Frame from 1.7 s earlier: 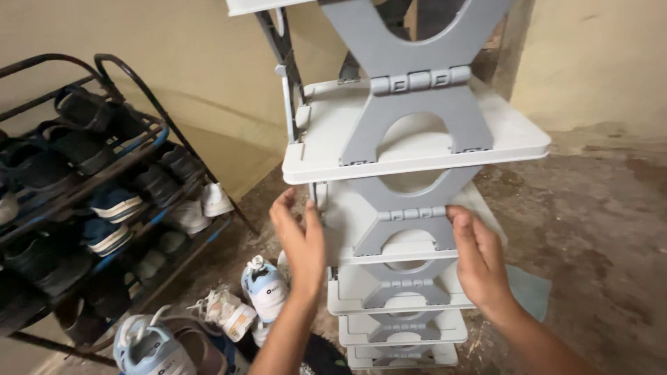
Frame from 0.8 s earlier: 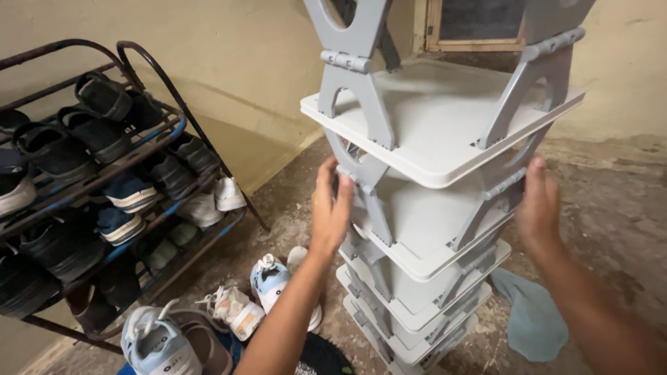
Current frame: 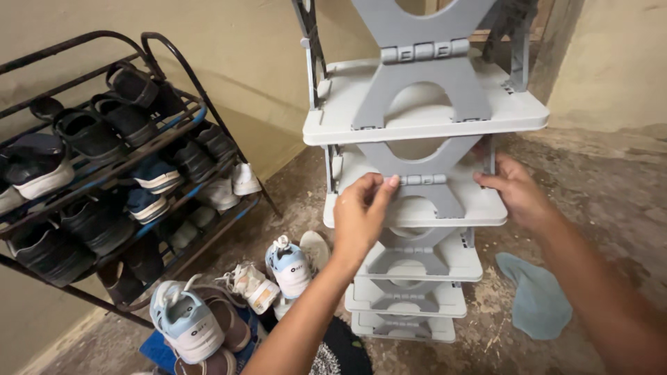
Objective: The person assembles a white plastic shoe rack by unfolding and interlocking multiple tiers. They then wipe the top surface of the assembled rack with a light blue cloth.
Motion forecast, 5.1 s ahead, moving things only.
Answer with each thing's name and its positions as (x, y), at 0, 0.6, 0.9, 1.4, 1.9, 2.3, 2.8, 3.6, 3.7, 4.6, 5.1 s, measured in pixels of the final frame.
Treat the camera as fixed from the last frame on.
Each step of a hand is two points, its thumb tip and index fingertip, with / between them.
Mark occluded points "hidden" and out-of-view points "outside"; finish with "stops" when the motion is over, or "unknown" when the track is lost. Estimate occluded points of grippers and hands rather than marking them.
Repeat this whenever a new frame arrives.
white and gray plastic shoe rack: (415, 182) (413, 185) (415, 187) (412, 186) (410, 180) (407, 185) (405, 181) (413, 195) (412, 196) (416, 186) (416, 190)
left hand: (394, 179)/(386, 191) (374, 161)/(377, 194) (380, 166)/(388, 188) (374, 159)/(375, 191) (367, 156)/(380, 184) (362, 161)/(371, 191) (336, 199)/(320, 187) (350, 206)/(313, 190) (315, 173)/(306, 153) (395, 174)/(393, 206) (386, 160)/(385, 198)
right hand: (476, 177)/(473, 158) (449, 151)/(428, 169) (458, 156)/(440, 154) (459, 162)/(443, 179) (453, 163)/(428, 169) (447, 159)/(425, 174) (426, 217)/(442, 196) (524, 148)/(502, 160) (508, 155)/(498, 153) (522, 180)/(516, 172) (473, 154)/(450, 173)

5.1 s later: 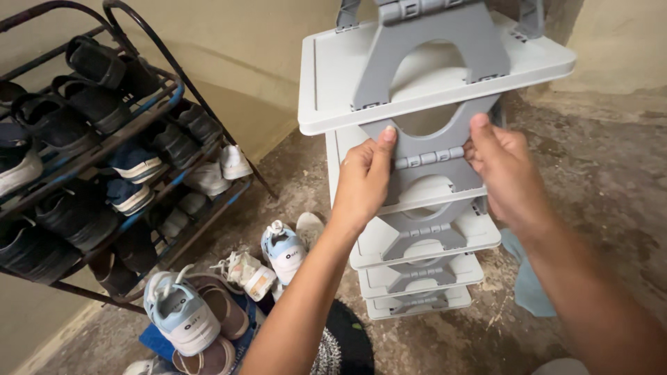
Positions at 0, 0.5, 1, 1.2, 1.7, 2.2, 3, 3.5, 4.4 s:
white and gray plastic shoe rack: (419, 161) (421, 157) (423, 160) (421, 156) (419, 156) (417, 146) (418, 159) (424, 164) (429, 164)
left hand: (387, 130)/(386, 171) (384, 124)/(385, 164) (380, 124)/(389, 159) (378, 121)/(389, 157) (387, 129)/(389, 158) (337, 153)/(335, 168) (336, 159)/(338, 166) (364, 193)/(355, 194) (415, 234)/(407, 229)
right hand: (481, 121)/(455, 142) (487, 109)/(457, 131) (482, 106)/(472, 135) (490, 108)/(465, 135) (480, 110)/(455, 129) (458, 198)/(475, 158) (493, 201)/(509, 175) (516, 183)/(502, 175) (555, 139)/(538, 145)

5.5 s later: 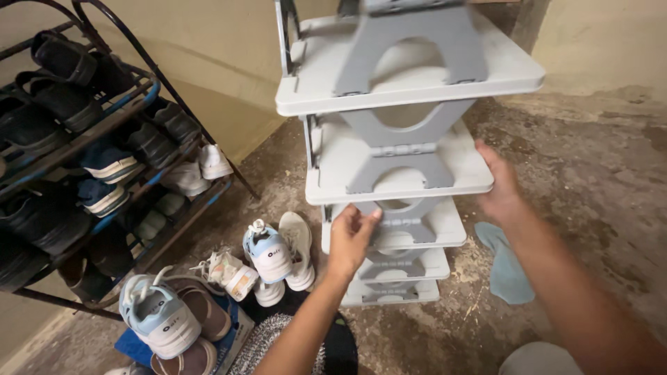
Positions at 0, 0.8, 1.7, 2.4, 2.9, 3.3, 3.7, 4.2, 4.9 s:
white and gray plastic shoe rack: (398, 154) (401, 158) (401, 162) (394, 151) (394, 151) (382, 153) (382, 155) (391, 155) (401, 158)
left hand: (378, 212)/(370, 221) (385, 219)/(384, 244) (376, 216)/(379, 241) (317, 218)/(315, 206) (294, 161)/(310, 156) (338, 199)/(342, 204) (351, 210)/(355, 210) (371, 209)/(370, 214) (380, 215)/(372, 241)
right hand: (480, 145)/(464, 145) (443, 209)/(427, 223) (451, 204)/(445, 224) (451, 208)/(443, 192) (480, 176)/(462, 169) (488, 98)/(462, 110) (455, 225)/(442, 219) (427, 191)/(409, 201) (446, 196)/(442, 222)

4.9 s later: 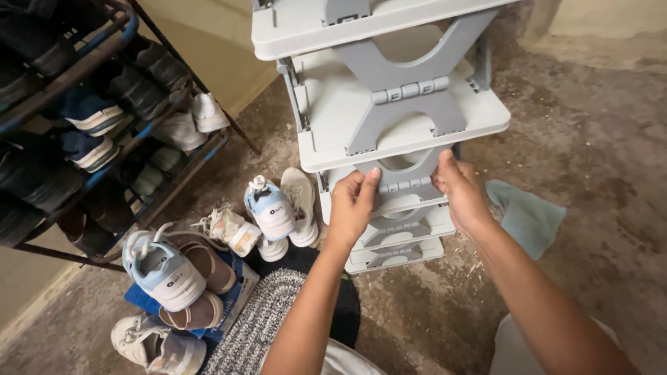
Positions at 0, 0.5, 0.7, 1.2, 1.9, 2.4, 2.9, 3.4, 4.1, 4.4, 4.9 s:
left hand: (376, 171)/(367, 198) (369, 169)/(371, 195) (368, 168)/(371, 194) (364, 167)/(370, 193) (362, 172)/(369, 196) (313, 137)/(315, 155) (309, 151)/(298, 144) (328, 157)/(325, 153) (354, 159)/(358, 184) (356, 160)/(361, 186) (355, 158)/(364, 181)
right hand: (448, 151)/(442, 180) (449, 157)/(447, 186) (445, 149)/(441, 174) (447, 151)/(440, 174) (438, 153)/(433, 175) (491, 113)/(470, 119) (525, 121)/(511, 113) (455, 149)/(446, 133) (421, 159)/(408, 177) (423, 158)/(408, 171) (428, 160)/(423, 183)

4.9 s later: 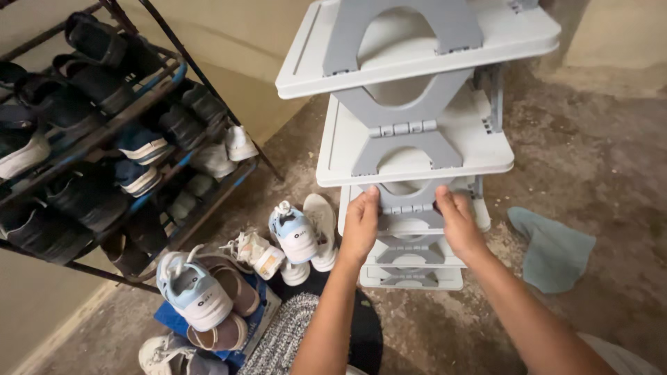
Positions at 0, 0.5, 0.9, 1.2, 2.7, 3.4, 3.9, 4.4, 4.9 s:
white and gray plastic shoe rack: (412, 138) (407, 139) (405, 134) (408, 135) (406, 132) (417, 142) (420, 141) (422, 146) (432, 142)
left hand: (372, 189)/(381, 211) (368, 190)/(380, 209) (365, 189)/(376, 210) (369, 189)/(382, 210) (317, 160)/(327, 171) (351, 158)/(355, 169) (369, 164)/(366, 173) (342, 186)/(353, 188) (367, 192)/(378, 198)
right hand: (443, 191)/(439, 213) (443, 186)/(430, 206) (434, 187)/(433, 211) (443, 187)/(430, 207) (485, 154)/(473, 157) (535, 134)/(528, 130) (488, 174)/(487, 160) (504, 160)/(499, 150) (541, 134)/(521, 126)

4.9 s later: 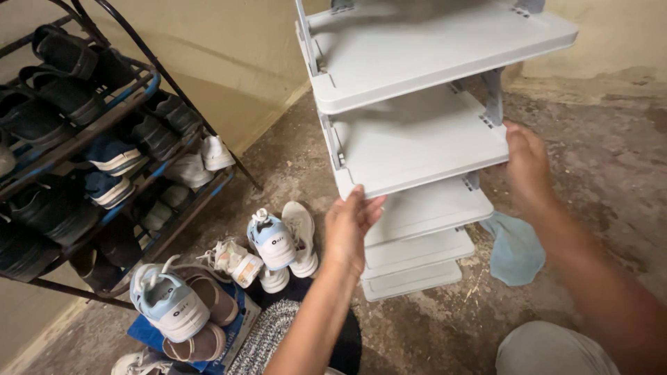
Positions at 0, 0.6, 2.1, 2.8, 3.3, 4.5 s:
white and gray plastic shoe rack: (417, 141) (419, 147) (400, 162) (406, 172) stops
left hand: (359, 188)/(368, 194) (329, 191)/(326, 190) (371, 215)/(378, 223) (386, 220)/(389, 234) (381, 219)/(387, 234) (379, 222)/(387, 237)
right hand: (513, 131)/(495, 125) (473, 200)/(483, 195) (420, 225)/(412, 220) (434, 215)/(435, 233) (437, 217)/(428, 233) (438, 218)/(425, 221)

